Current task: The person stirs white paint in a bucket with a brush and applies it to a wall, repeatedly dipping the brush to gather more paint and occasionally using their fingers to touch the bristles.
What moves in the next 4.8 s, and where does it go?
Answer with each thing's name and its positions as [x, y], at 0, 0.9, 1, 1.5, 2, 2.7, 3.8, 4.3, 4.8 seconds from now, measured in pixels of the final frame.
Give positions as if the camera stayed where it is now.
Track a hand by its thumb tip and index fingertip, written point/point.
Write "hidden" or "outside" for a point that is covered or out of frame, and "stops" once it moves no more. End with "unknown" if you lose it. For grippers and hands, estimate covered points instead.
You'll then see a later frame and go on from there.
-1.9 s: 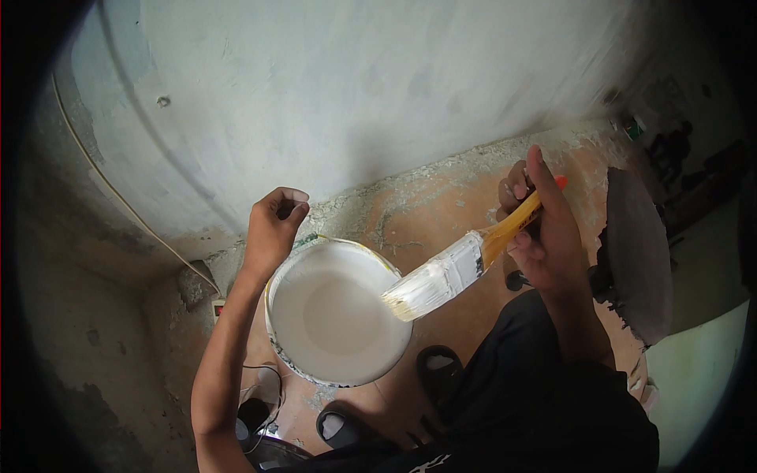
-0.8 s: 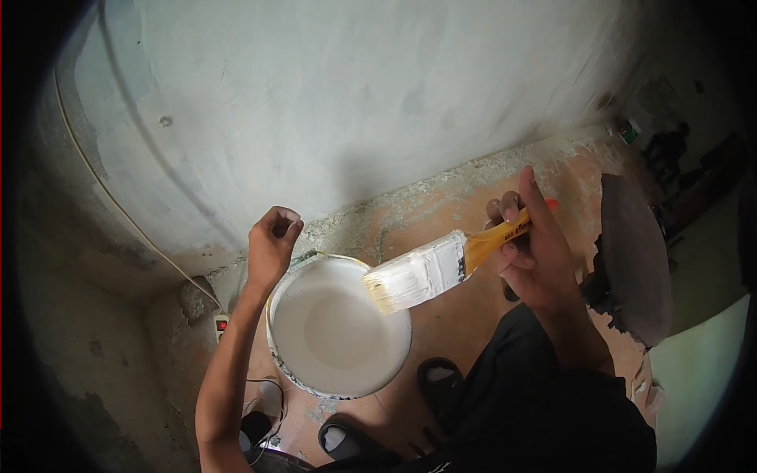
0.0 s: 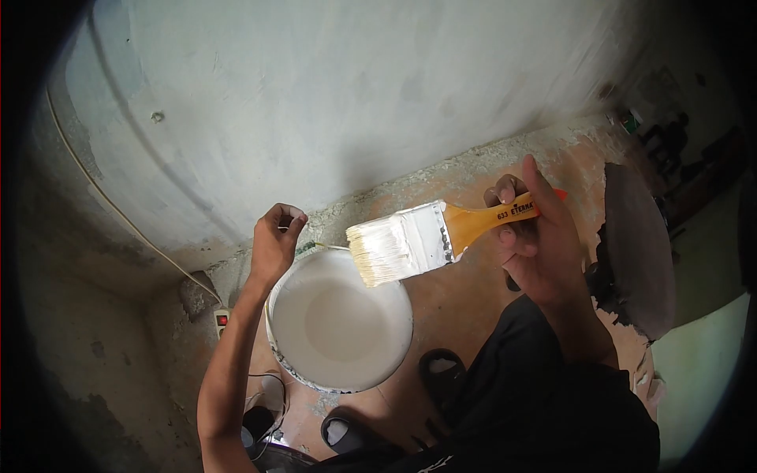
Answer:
yellow-handled paintbrush: [447, 231] [443, 232] [443, 232] [445, 234] [443, 233] [456, 233] [472, 232] [474, 230] [468, 232]
left hand: [300, 215]/[299, 220] [314, 222]/[314, 226] [316, 222]/[315, 227] [313, 219]/[312, 221] [303, 211]/[305, 210] [292, 203]/[286, 215] [368, 273]/[320, 179] [366, 272]/[319, 179] [374, 256]/[324, 163]
right hand: [536, 160]/[516, 199] [534, 158]/[513, 198] [534, 158]/[513, 198] [537, 159]/[516, 200] [536, 161]/[516, 201] [532, 160]/[511, 198] [534, 158]/[516, 197] [533, 158]/[516, 196] [510, 161]/[499, 198]

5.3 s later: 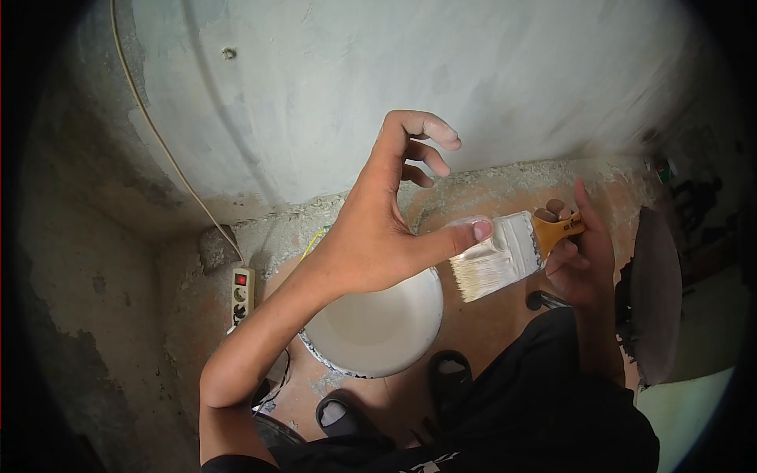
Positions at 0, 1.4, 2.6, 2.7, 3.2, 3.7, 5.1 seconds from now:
yellow-handled paintbrush: [531, 241] [428, 259] [90, 142] [88, 136] [124, 129] [105, 152] [109, 141]
white power strip with cord: [242, 297] [227, 311] [213, 325] stops
left hand: [477, 234]/[453, 140] [224, 233]/[216, 218] [189, 270]/[182, 259] [186, 276]/[184, 265] [187, 273]/[181, 264] [180, 275]/[175, 264] [180, 272]/[177, 260]
right hand: [581, 184]/[571, 218] [491, 239]/[479, 237] [109, 165]/[107, 170] [103, 160]/[102, 166] [138, 168]/[135, 166] [117, 164]/[114, 161] [103, 132]/[109, 122]

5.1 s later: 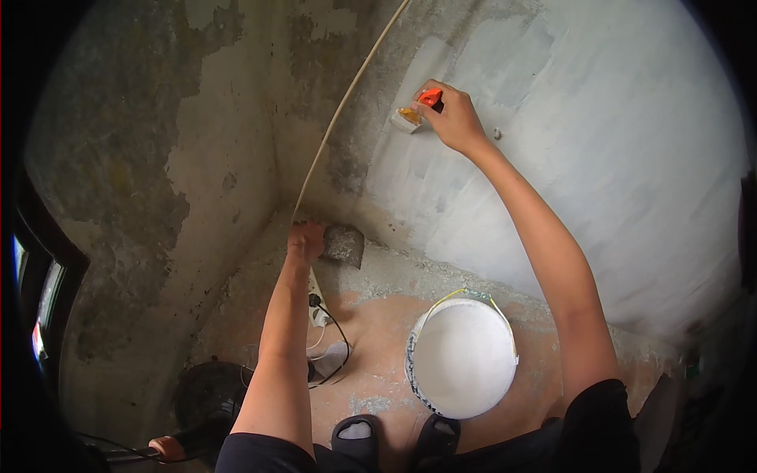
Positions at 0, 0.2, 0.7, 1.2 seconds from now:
yellow-handled paintbrush: [412, 114] [419, 103] [476, 26] [485, 16]
right hand: [415, 103]/[421, 102] [423, 92]/[429, 88] [479, 19]/[492, 21] [485, 2]/[499, 0]

